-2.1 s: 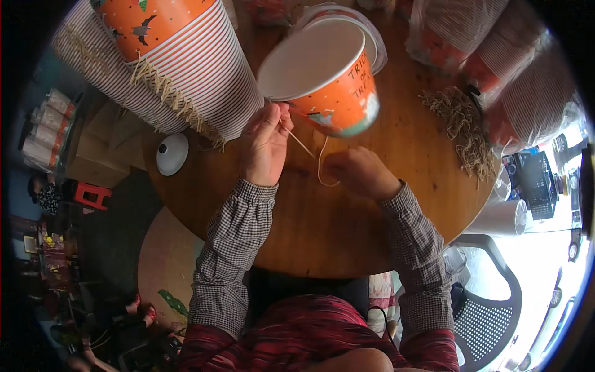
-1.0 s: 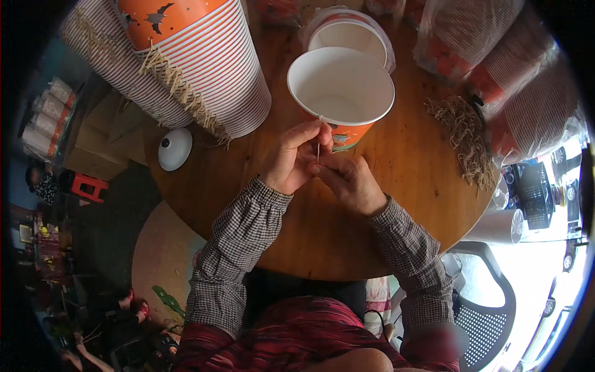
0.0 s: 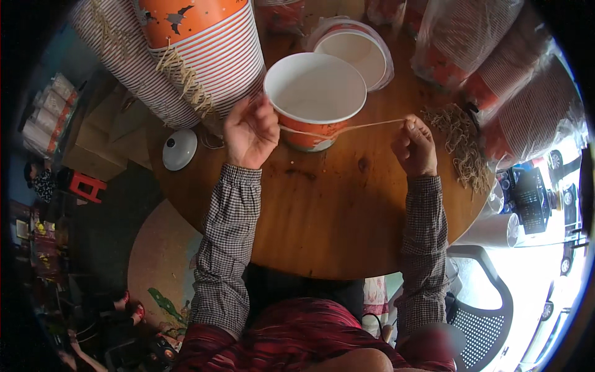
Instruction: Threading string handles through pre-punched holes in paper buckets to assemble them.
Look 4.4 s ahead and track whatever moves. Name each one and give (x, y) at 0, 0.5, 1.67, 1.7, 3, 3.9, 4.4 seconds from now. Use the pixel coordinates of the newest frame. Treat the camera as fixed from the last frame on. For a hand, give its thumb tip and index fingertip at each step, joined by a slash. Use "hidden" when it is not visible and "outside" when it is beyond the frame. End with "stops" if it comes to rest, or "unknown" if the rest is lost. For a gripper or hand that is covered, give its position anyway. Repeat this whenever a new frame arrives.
orange Halloween paper bucket: (314, 99) (325, 84) (333, 106) (333, 106) (329, 103) (328, 103) (324, 99)
tan string handle: (349, 129) (365, 124) (360, 120) (360, 120) (337, 120) (352, 112) (348, 106)
left hand: (249, 97)/(264, 96) (319, 122)/(325, 93) (327, 140)/(331, 129) (333, 146)/(333, 134) (338, 143)/(331, 139) (293, 124)/(307, 107) (301, 116)/(306, 111)
right hand: (413, 122)/(405, 124) (412, 123)/(402, 125) (397, 124)/(390, 132) (397, 124)/(390, 132) (347, 151)/(346, 146) (362, 137)/(363, 138) (364, 135)/(363, 139)

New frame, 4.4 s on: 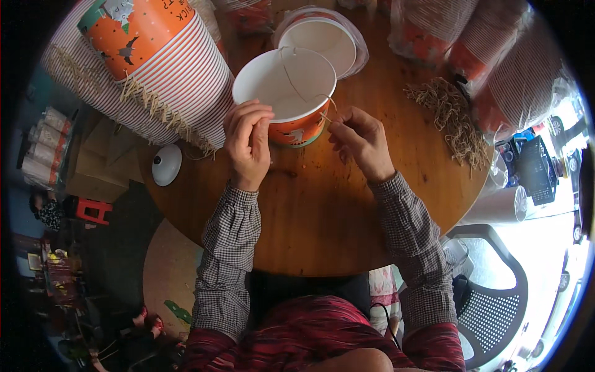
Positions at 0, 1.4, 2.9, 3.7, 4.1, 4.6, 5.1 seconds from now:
orange Halloween paper bucket: (286, 95) (281, 101) (298, 102) (321, 101) (321, 102) (330, 100) (332, 97)
tan string handle: (314, 98) (315, 92) (302, 113) (335, 119) (334, 115) (347, 105) (352, 103)
left hand: (266, 117)/(270, 110) (289, 128)/(291, 119) (304, 139)/(301, 139) (307, 137)/(307, 127) (309, 141)/(313, 133) (326, 154)/(325, 148) (310, 134)/(314, 138)
right hand: (335, 124)/(336, 129) (321, 136)/(321, 139) (325, 144)/(323, 130) (311, 144)/(307, 139) (318, 134)/(314, 134) (332, 121)/(325, 122) (325, 133)/(329, 123)

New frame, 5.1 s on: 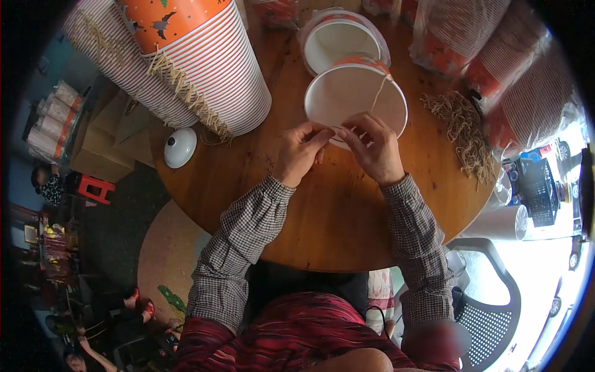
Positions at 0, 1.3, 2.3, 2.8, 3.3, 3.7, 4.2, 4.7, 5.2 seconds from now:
orange Halloween paper bucket: (356, 98) (370, 110) (372, 108) (381, 111) stops
tan string handle: (374, 105) (410, 161) (404, 148) (410, 163) (406, 166) (402, 156) (402, 157) (405, 153) (405, 152)
right hand: (346, 131)/(350, 122) (357, 130)/(358, 121) (344, 139)/(345, 136) (345, 135)/(342, 134) stops

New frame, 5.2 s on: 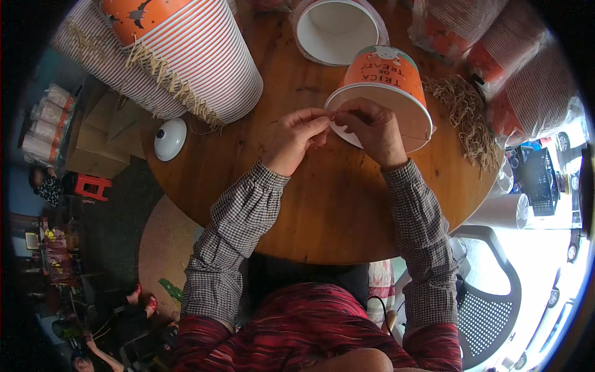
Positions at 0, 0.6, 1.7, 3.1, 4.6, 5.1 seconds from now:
orange Halloween paper bucket: (381, 93) (374, 92) (386, 96) (350, 130) (304, 115) (308, 115)
tan string handle: (406, 137) (404, 136) (408, 141) (354, 152) (347, 127) (349, 127)
left hand: (325, 117)/(331, 117) (322, 115)/(321, 112) (327, 121)/(332, 114) (298, 147)/(293, 139) (306, 173)/(312, 157) (308, 170)/(309, 162)
right hand: (341, 118)/(339, 113) (341, 118)/(343, 120) (343, 122)/(345, 116) (413, 145)/(407, 135) (333, 181)/(334, 172) (337, 188)/(338, 186)

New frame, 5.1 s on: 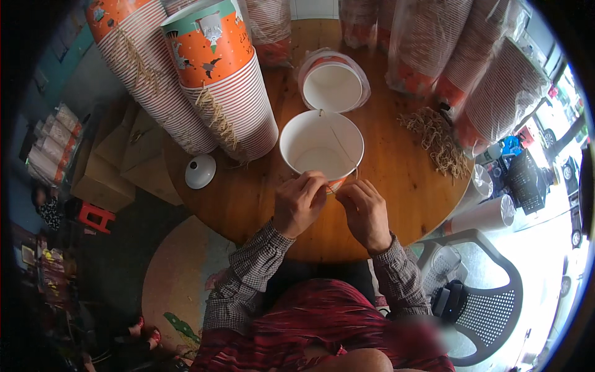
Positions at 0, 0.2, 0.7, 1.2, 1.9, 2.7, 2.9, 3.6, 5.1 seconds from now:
orange Halloween paper bucket: (322, 150) (334, 152) (341, 150) (333, 150) (337, 150) (325, 143) (331, 147) (335, 158) (316, 152)
tan string handle: (348, 156) (350, 157) (354, 157) (345, 156) (352, 158) (358, 179) (378, 153) (366, 135) (331, 147)
left hand: (323, 187)/(324, 180) (317, 181)/(319, 172) (331, 186)/(332, 179) (334, 188)/(335, 180) (337, 188)/(335, 175) (335, 184)/(340, 178) (334, 189)/(340, 183) (336, 207)/(345, 198) (296, 161)/(301, 154)
right hand: (343, 196)/(344, 194) (346, 196)/(347, 193) (348, 196)/(348, 192) (348, 194)/(348, 189) (352, 194)/(354, 190) (356, 201)/(360, 197) (382, 177)/(385, 173) (372, 140)/(377, 128) (352, 181)/(351, 185)

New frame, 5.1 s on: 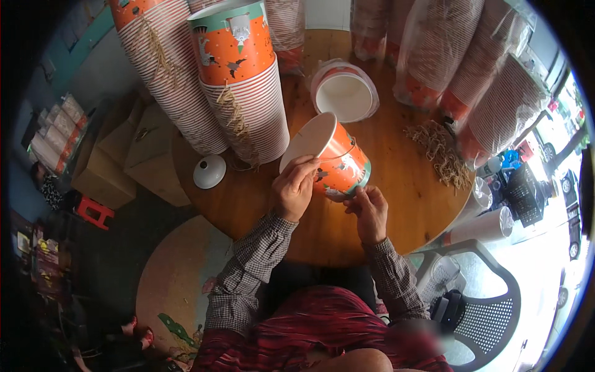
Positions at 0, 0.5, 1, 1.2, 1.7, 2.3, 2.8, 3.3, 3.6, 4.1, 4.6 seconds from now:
orange Halloween paper bucket: (327, 158) (357, 46) (221, 16) (219, 24) (223, 42) (229, 42) stops
tan string handle: (340, 154) (347, 51) (225, 55) (222, 70) (227, 84) (236, 85) (236, 85) hidden hidden hidden hidden
left hand: (311, 165)/(318, 158) (322, 165)/(321, 157) (346, 172)/(344, 168) (348, 170)/(345, 167) (350, 174)/(347, 171) (349, 173)/(346, 170) (345, 168)/(343, 166) (320, 126)/(319, 123) (314, 127)/(313, 125) (316, 129)/(314, 127) (320, 116)/(312, 104)
right hand: (362, 187)/(360, 191) (401, 79)/(398, 84) outside outside (213, 4)/(217, 1) (237, 3)/outside (371, 146)/(371, 144) (371, 120)/(373, 119) (365, 111)/(369, 112) (363, 112)/(367, 113) (368, 116)/(373, 112)

